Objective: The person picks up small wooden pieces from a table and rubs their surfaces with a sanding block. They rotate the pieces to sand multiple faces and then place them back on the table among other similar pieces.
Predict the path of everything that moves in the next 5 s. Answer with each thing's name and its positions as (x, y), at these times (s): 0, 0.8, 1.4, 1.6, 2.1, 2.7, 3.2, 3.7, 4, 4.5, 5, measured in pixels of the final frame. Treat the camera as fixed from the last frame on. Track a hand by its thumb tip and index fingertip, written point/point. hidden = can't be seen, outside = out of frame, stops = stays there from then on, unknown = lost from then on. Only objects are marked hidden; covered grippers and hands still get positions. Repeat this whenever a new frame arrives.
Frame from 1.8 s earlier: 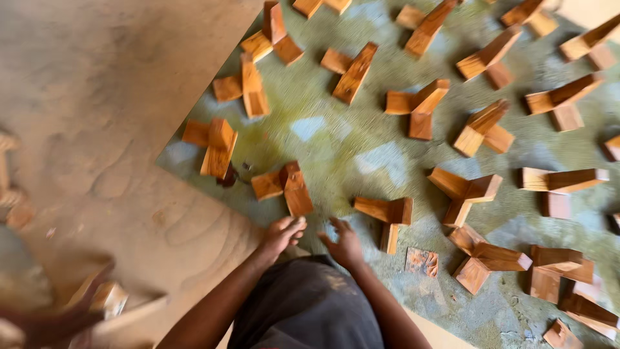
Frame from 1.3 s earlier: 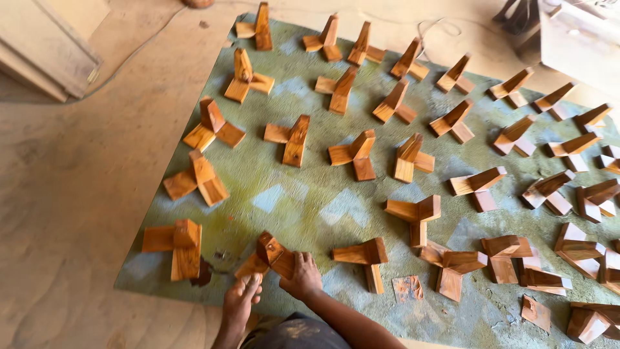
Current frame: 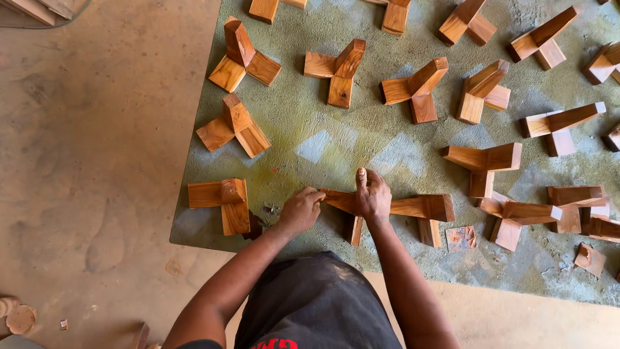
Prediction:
tapered wooden furniture leg with L-shaped base: (355, 207) (199, 83) (142, 67) (131, 65) (104, 60) (100, 67) (93, 58) (89, 74) (84, 88) (84, 93) (58, 127)
left hand: (322, 194)/(327, 187) (187, 90)/(196, 88) (137, 65)/(148, 64) (127, 67)/(141, 61) (97, 57)/(109, 55) (91, 71)/(101, 68) (88, 60)/(95, 60) (95, 82)/(102, 76) (95, 95)/(107, 86) (96, 121)/(110, 112) (72, 139)/(86, 127)
right hand: (360, 169)/(365, 170) (213, 60)/(227, 71) (153, 49)/(168, 59) (140, 48)/(155, 58) (112, 44)/(128, 54) (108, 56)/(123, 65) (107, 44)/(122, 54) (106, 60)/(117, 71) (103, 72)/(115, 83) (104, 78)/(115, 89) (78, 110)/(92, 119)

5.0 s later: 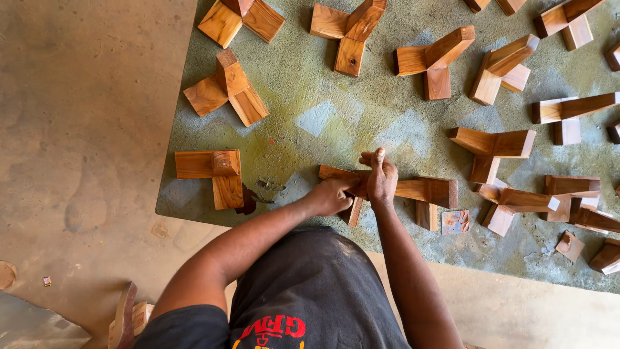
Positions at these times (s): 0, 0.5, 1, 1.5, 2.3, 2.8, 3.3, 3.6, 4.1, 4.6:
tapered wooden furniture leg with L-shaped base: (356, 185) (331, 261) (338, 261) (318, 321) outside outside outside outside outside outside
left hand: (353, 199)/(363, 173) (317, 283)/(338, 269) (326, 302)/(350, 296) outside outside outside outside outside outside outside
right hand: (381, 148)/(364, 155) (354, 224)/(333, 225) (361, 225)/(342, 225) (341, 287)/(322, 281) outside outside outside outside outside outside

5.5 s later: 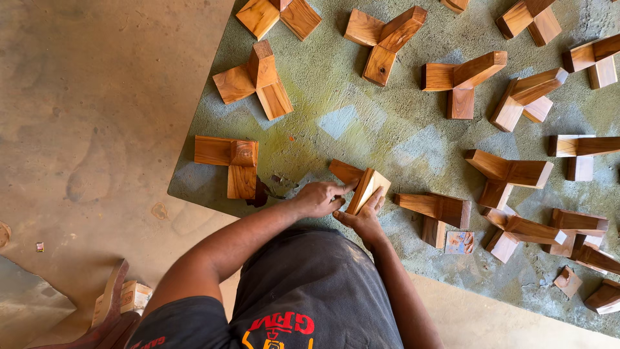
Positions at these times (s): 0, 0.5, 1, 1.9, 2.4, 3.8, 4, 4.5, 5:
tapered wooden furniture leg with L-shaped base: (362, 184) (361, 193) (359, 204) (355, 216) (353, 222) (352, 238) (353, 242) (348, 254) (356, 262)
left hand: (346, 200)/(360, 176) (334, 221)/(349, 208) (338, 228)/(349, 204) (334, 227)/(331, 192) (328, 221)/(325, 188) (332, 250)/(349, 246) (324, 257)/(343, 255) (304, 265)/(317, 248) (309, 271)/(320, 251)
right hand: (332, 210)/(385, 188) (330, 223)/(377, 199) (329, 233)/(362, 212) (325, 246)/(376, 221) (321, 254)/(371, 226) (317, 271)/(349, 236) (316, 276)/(356, 239) (378, 251)/(359, 250) (408, 268)/(385, 247)

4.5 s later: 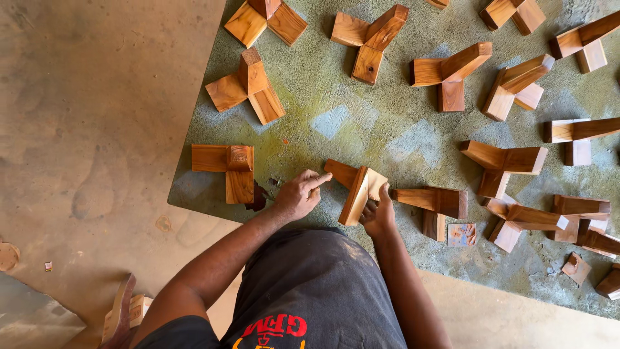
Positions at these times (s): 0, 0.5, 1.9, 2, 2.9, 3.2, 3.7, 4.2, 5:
tapered wooden furniture leg with L-shaped base: (358, 188) (366, 192) (368, 199) (369, 198) (375, 206) (398, 251) outside outside outside
flat blue sanding card smeared with brown paste: (461, 235) (461, 235) (461, 235) (461, 235) (461, 235) (461, 235) (461, 235) outside outside
left hand: (319, 191)/(330, 174) (324, 194)/(333, 172) (341, 205)/(349, 176) (334, 206)/(347, 177) (299, 187)/(303, 169) (286, 221)/(283, 198) (340, 310)/(346, 291) outside outside
right hand: (386, 180)/(369, 186) (414, 187)/(392, 179) (432, 180)/(400, 180) (431, 180)/(401, 180) (434, 190)/(406, 189) (453, 241)/(426, 237) outside outside outside

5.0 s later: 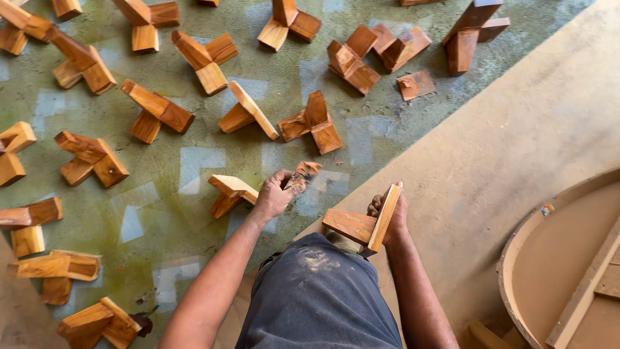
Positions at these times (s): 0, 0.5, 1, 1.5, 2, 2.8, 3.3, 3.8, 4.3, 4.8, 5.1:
tapered wooden furniture leg with L-shaped base: (370, 225) (333, 236) (325, 251) (337, 253) (345, 264) (349, 269) (347, 265) (347, 252) (357, 249) (365, 243) (363, 232)
flat blue sanding card smeared with brown paste: (301, 177) (293, 228) (267, 230) (302, 255) (262, 260) (323, 269) (291, 290) (275, 267) (313, 269) (292, 267) (284, 257)
left hand: (303, 184)/(299, 177) (278, 246)/(285, 238) (250, 247)/(270, 234) (295, 296)/(307, 285) (249, 295)/(276, 293) (314, 314)/(337, 302) (279, 327)/(293, 312) (256, 286)/(296, 279) (311, 302)/(323, 289) (286, 300)/(299, 290) (280, 283)/(298, 263)
right hand: (403, 177)/(385, 201) (364, 172)/(348, 195) (349, 173)/(333, 204) (353, 175)/(338, 207) (362, 188)/(348, 220) (348, 186)/(342, 222) (356, 186)/(351, 221) (365, 175)/(355, 209) (371, 170)/(360, 206) (391, 167)/(372, 199) (412, 167)/(384, 187)

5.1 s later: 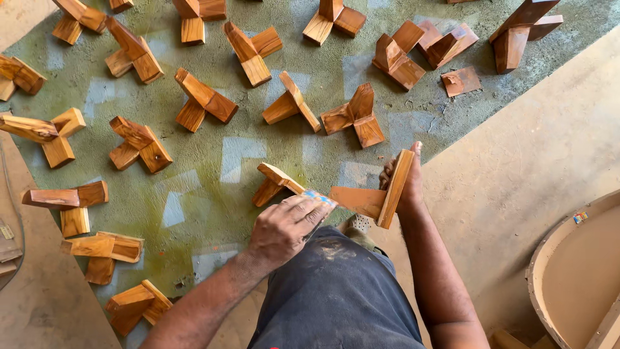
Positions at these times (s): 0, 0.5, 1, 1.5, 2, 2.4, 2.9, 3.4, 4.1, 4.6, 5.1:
tapered wooden furniture leg with L-shaped base: (380, 197) (381, 191) (374, 190) (374, 190) (376, 188) (373, 180) (365, 167) (357, 169) (350, 168) (355, 168) (357, 175)
flat blue sanding card smeared with brown paste: (318, 207) (316, 203) (320, 193) (323, 188) (345, 204) (338, 192) (319, 188) (318, 197) (304, 183) (268, 185) (239, 219)
left hand: (318, 216)/(332, 202) (324, 204)/(328, 190) (333, 197)/(332, 185) (334, 190)/(337, 181) (345, 218)/(352, 206) (353, 220)/(345, 187) (323, 186)/(329, 180) (321, 196)/(327, 191) (307, 184)/(311, 172) (269, 190)/(273, 185) (235, 218)/(212, 213)
right hand: (423, 143)/(399, 160) (433, 144)/(403, 161) (433, 150)/(401, 165) (433, 153)/(401, 166) (432, 150)/(401, 164) (431, 141)/(399, 159) (417, 122)/(387, 140) (409, 129)/(381, 145) (401, 126)/(373, 143) (402, 122)/(372, 142) (388, 138)/(369, 148)

